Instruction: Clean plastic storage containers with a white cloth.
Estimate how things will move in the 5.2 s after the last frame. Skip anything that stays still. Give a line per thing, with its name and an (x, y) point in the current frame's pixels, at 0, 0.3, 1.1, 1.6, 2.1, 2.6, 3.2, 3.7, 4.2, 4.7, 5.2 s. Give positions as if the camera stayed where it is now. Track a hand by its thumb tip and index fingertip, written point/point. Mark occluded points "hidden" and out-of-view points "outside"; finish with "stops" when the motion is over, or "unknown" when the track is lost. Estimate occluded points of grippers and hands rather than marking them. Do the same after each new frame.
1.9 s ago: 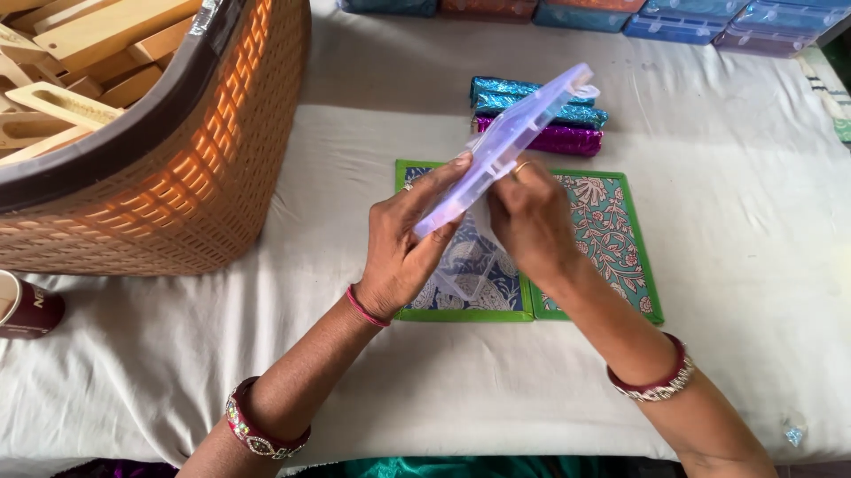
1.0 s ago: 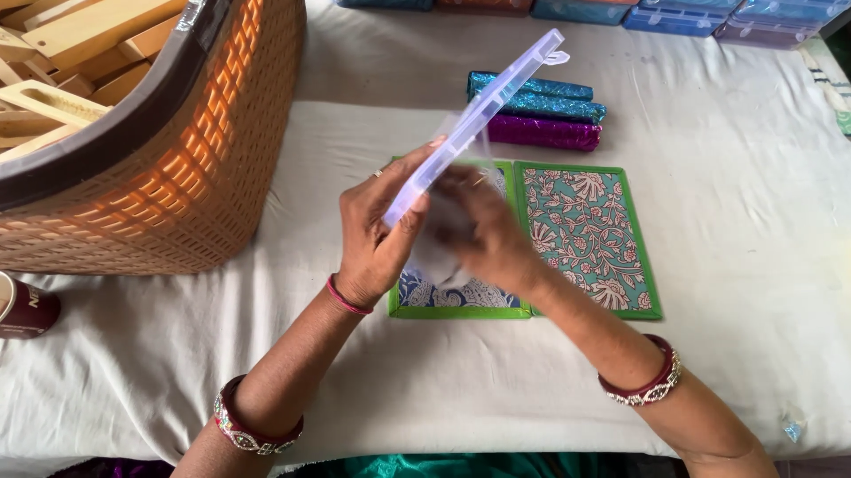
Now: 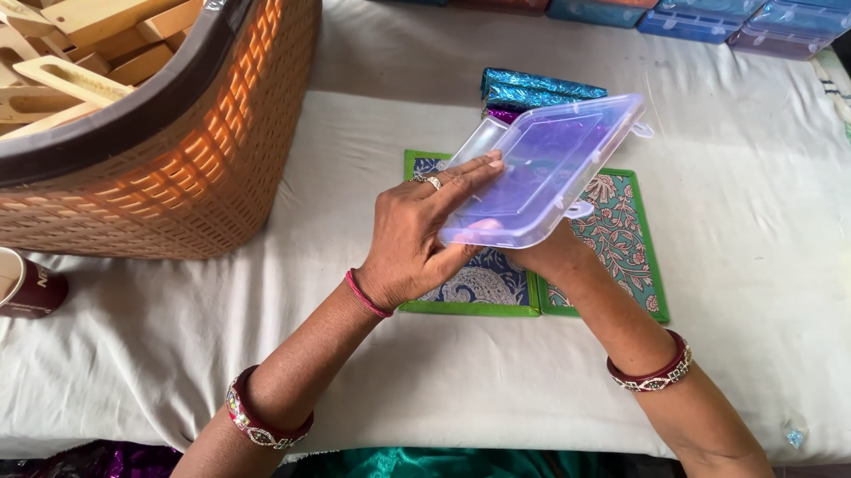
clear plastic box with hinged lid: (521, 186) (522, 180) (448, 137) (412, 131) (447, 147) (435, 143) (422, 129) (438, 132) (446, 131) (463, 136) (471, 162)
white cloth: hidden hidden (526, 168) (524, 164) (561, 150) (542, 154) (481, 204) (461, 188) (530, 177) (488, 165) (542, 148)
left hand: (495, 232)/(499, 167) (493, 222)/(493, 161) (386, 127)/(413, 125) (351, 126)/(378, 123) (423, 163)/(436, 168) (411, 165)/(421, 169) (400, 162)/(413, 160) (412, 169)/(445, 178) (398, 171)/(433, 165) (428, 188)/(452, 189) (451, 190)/(462, 201)
right hand: (471, 218)/(466, 194) (467, 263)/(444, 236) (555, 165)/(528, 120) (537, 170)/(527, 115) (563, 160)/(578, 104) (538, 165)/(535, 123) (475, 220)/(476, 183) (452, 236)/(424, 211) (525, 190)/(509, 163) (474, 222)/(447, 188) (532, 177)/(533, 129)

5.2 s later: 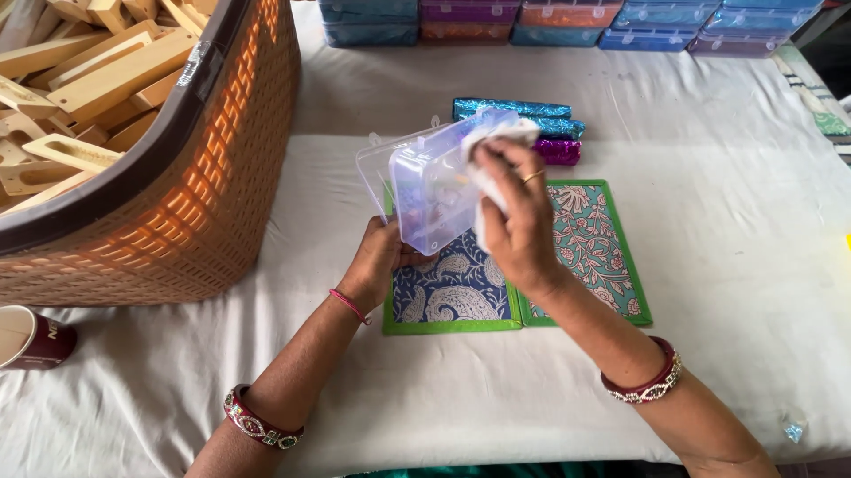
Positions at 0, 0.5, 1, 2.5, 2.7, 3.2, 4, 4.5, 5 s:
clear plastic box with hinged lid: (436, 183) (442, 189) (433, 170) (422, 179) (408, 177) (418, 157) (434, 168) (455, 185) (448, 181)
white cloth: (492, 166) (517, 176) (447, 202) (504, 201) (512, 201) (573, 167) (442, 211) (465, 198) (468, 230)
left hand: (419, 212)/(434, 221) (423, 216)/(437, 228) (394, 203)/(419, 207) (372, 183)/(395, 188) (363, 174)/(385, 181) (371, 169)/(396, 160) (397, 184)/(414, 172) (429, 199)/(437, 181) (419, 197)/(431, 187)
right hand: (488, 194)/(480, 151) (519, 175)/(508, 136) (450, 238)/(422, 228) (517, 177)/(508, 165) (530, 171)/(516, 155) (601, 138)/(586, 120) (430, 267)/(400, 227) (473, 222)/(475, 169) (472, 205)/(462, 173)

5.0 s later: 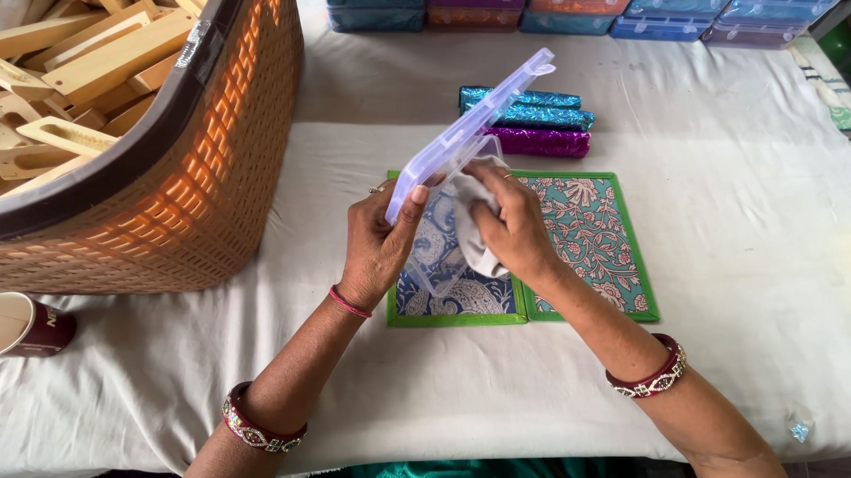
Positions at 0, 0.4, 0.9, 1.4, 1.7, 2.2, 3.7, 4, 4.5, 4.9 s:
clear plastic box with hinged lid: (455, 175) (461, 177) (483, 189) (494, 193) (503, 194) (470, 188) (429, 177) (441, 193) (523, 295) (481, 214)
white cloth: (475, 226) (450, 294) (490, 249) (491, 274) (480, 331) (511, 158) (536, 228) (531, 238) (482, 308) (522, 264)
left hand: (426, 191)/(437, 181) (433, 199)/(437, 168) (451, 217)/(455, 173) (463, 224)/(466, 182) (457, 233)/(467, 186) (441, 209)/(445, 179) (366, 168)/(404, 173) (384, 176)/(420, 187) (491, 246)/(502, 213) (430, 188)/(450, 181)
right hand: (479, 200)/(469, 167) (438, 277)/(409, 248) (490, 207)/(479, 197) (482, 225)/(479, 214) (453, 282)/(450, 267) (477, 228)/(463, 212) (538, 209)/(522, 184) (545, 212)/(522, 187) (504, 273)/(479, 266) (539, 219)/(499, 222)

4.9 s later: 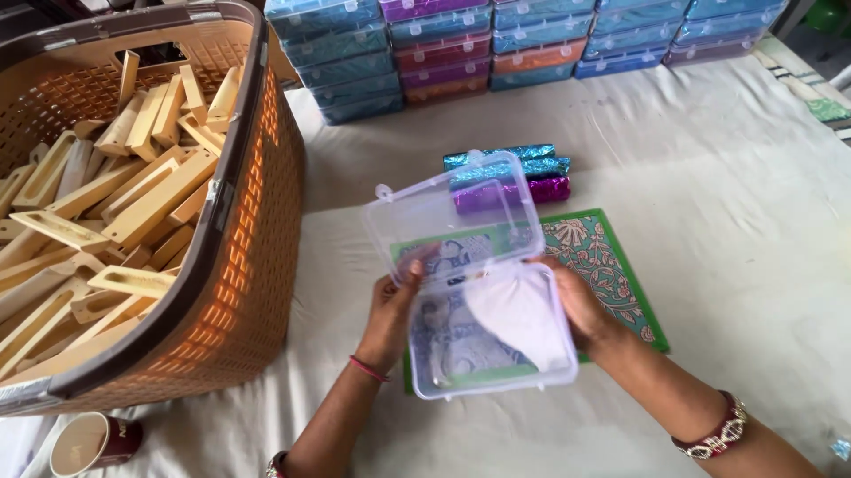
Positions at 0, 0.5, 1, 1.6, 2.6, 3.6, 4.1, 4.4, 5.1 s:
clear plastic box with hinged lid: (472, 276) (442, 266) (452, 270) (420, 261) (428, 269) (458, 277) (440, 266) (417, 254) (434, 272)
white cloth: (521, 316) (514, 297) (522, 300) (533, 304) (534, 316) (536, 269) (510, 244) (469, 297) (758, 272)
left hand: (418, 265)/(439, 250) (390, 242)/(414, 245) (396, 252)/(420, 252) (374, 256)/(394, 258) (380, 260)/(401, 264) (442, 290)/(450, 269) (420, 285)/(427, 265) (387, 272)/(390, 257) (376, 254)/(400, 261)
right hand: (528, 271)/(493, 279) (519, 271)/(507, 254) (524, 270)/(519, 257) (524, 275)/(518, 260) (524, 291)/(517, 278) (531, 281)/(527, 239) (502, 290)/(501, 242) (480, 340)/(466, 307) (715, 217)/(729, 197)

